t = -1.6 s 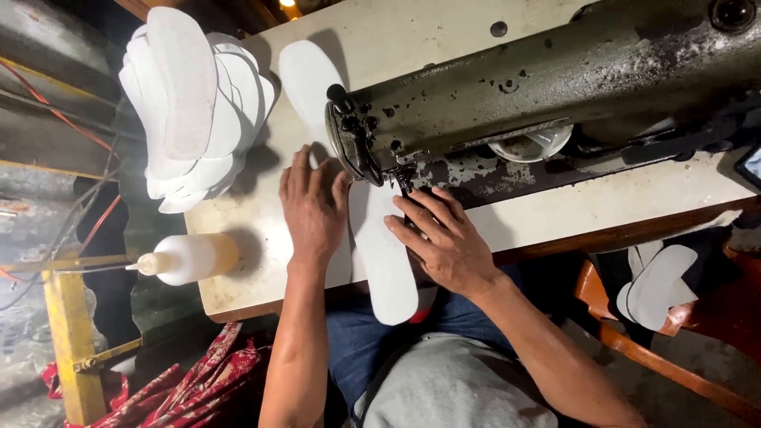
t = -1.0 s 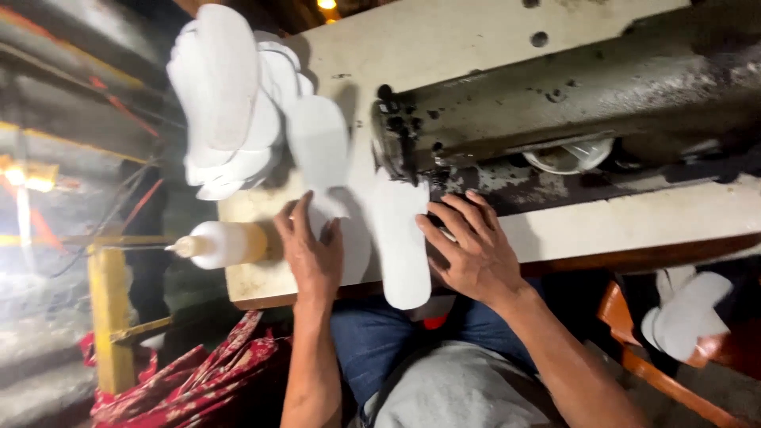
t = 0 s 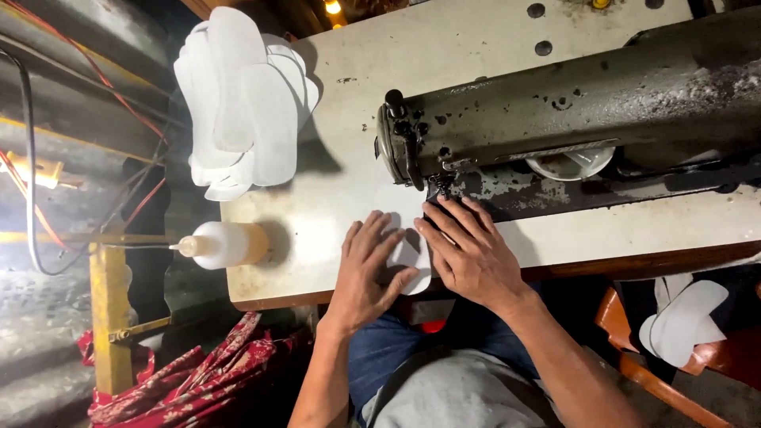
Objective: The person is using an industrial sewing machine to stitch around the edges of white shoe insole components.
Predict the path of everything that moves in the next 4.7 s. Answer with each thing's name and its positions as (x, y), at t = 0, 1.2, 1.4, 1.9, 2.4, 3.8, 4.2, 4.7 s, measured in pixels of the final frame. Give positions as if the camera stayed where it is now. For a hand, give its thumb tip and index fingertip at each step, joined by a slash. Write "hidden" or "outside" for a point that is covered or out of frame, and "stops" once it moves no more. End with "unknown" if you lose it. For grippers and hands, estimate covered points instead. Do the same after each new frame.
white shoe insole: (403, 221) (398, 206) (398, 205) (398, 192) (398, 178) (400, 141) (402, 130) (385, 132)
left hand: (421, 270)/(405, 230) (439, 266)/(418, 229) (440, 263)/(418, 226) (436, 252)/(414, 218) (430, 244)/(406, 207) (422, 217)/(397, 180) (419, 207)/(399, 163) (418, 204)/(399, 163)
right hand: (433, 243)/(413, 222) (438, 237)/(421, 224) (439, 236)/(422, 224) (438, 228)/(430, 214) (438, 229)/(428, 213) (423, 236)/(421, 210) (419, 240)/(421, 207) (419, 240)/(420, 206)

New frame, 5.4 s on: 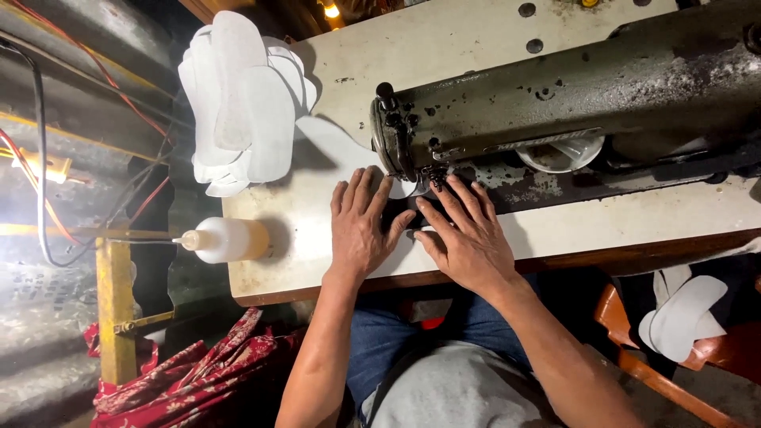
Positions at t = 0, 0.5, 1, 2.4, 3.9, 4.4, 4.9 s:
white shoe insole: (356, 159) (351, 205) (379, 232) (404, 220) (406, 197) (399, 185) (394, 178)
left hand: (417, 214)/(392, 178) (415, 225)/(392, 194) (407, 252)/(394, 219) (399, 291)/(402, 278) (398, 260)/(402, 250) (397, 249)/(397, 237) (396, 241)/(394, 224)
right hand: (416, 233)/(415, 202) (417, 231)/(419, 202) (422, 230)/(421, 203) (434, 227)/(428, 206) stops

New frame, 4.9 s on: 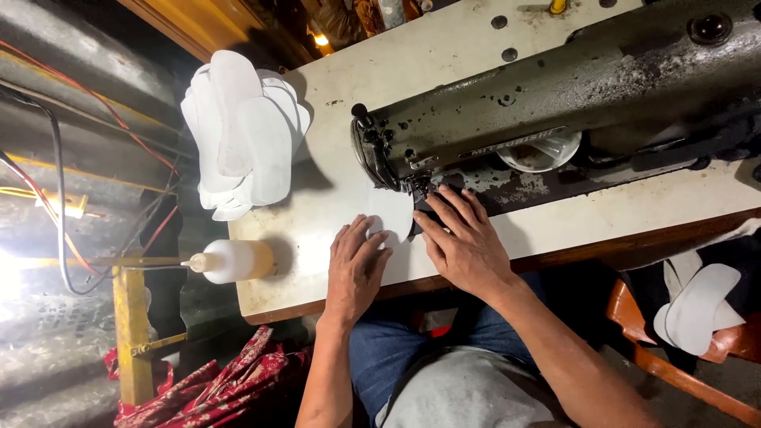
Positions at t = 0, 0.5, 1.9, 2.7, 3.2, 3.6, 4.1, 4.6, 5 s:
white shoe insole: (383, 190) (384, 176) (365, 163) (348, 179) (347, 195) (350, 218) (359, 230) (376, 240) (392, 242)
left hand: (391, 250)/(387, 235) (392, 240)/(386, 220) (399, 222)/(390, 202) (405, 228)/(395, 205) (405, 229)/(385, 204) (404, 233)/(386, 210) (404, 244)/(387, 215) (396, 282)/(383, 251) (419, 302)/(407, 277)
right hand: (425, 233)/(415, 217) (427, 234)/(413, 214) (410, 241)/(410, 208) (412, 241)/(409, 208) (411, 241)/(410, 208) (412, 240)/(410, 208) (413, 242)/(411, 210) stops

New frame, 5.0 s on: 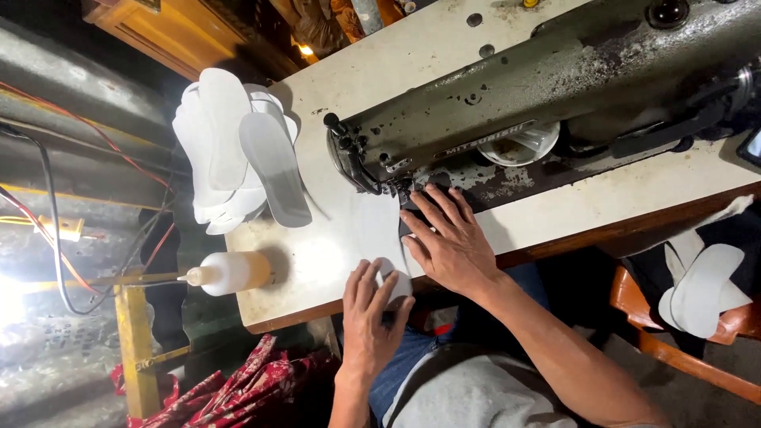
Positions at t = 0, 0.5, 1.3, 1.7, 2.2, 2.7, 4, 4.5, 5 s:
white shoe insole: (276, 170) (276, 170) (276, 170) (276, 170) (288, 145) (224, 155) stops
white shoe insole: (380, 241) (389, 234) (390, 225) (391, 217) (389, 205) (382, 194) (372, 160) (372, 150) (365, 146)
left hand: (410, 299)/(397, 275) (420, 300)/(409, 277) (412, 289)/(401, 264) (322, 240)/(297, 225) (300, 216)/(285, 203) (328, 222)/(295, 208) (395, 227)/(375, 198) (388, 218)/(377, 195) (386, 212)/(376, 190)

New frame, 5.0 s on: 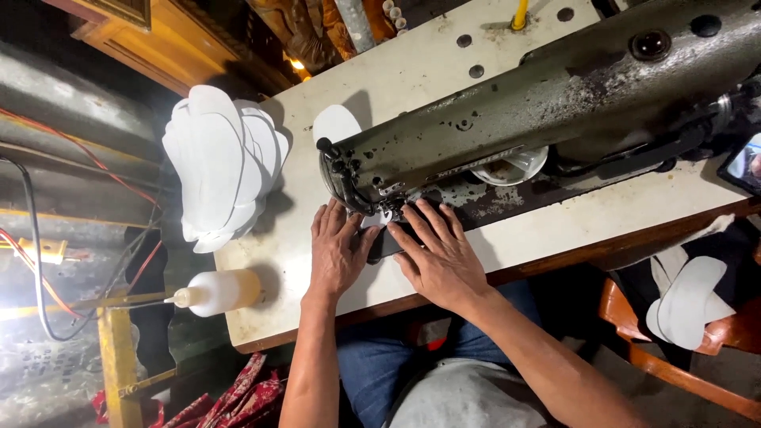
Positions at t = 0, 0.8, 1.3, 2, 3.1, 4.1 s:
white shoe insole: (356, 166) (326, 203) (328, 250) (365, 269) (380, 255) (379, 239)
left hand: (377, 231)/(367, 210) (385, 241)/(368, 216) (393, 250)/(372, 228) (387, 301)/(373, 271) (392, 323)/(390, 303) (386, 300)/(385, 283)

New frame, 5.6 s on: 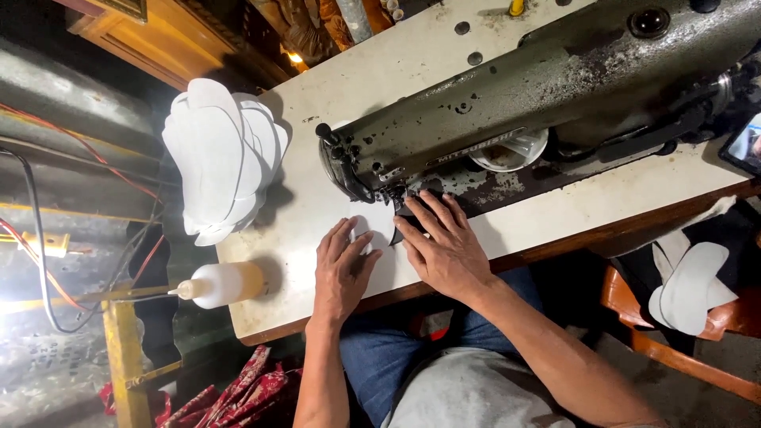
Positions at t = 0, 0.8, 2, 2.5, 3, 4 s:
white shoe insole: (360, 191) (351, 179) (328, 186) (327, 204) (329, 229) (378, 247)
left hand: (380, 250)/(373, 233) (379, 240)/(372, 224) (380, 236)/(375, 217) (383, 237)/(374, 216) (385, 240)/(375, 220) (411, 300)/(398, 273)

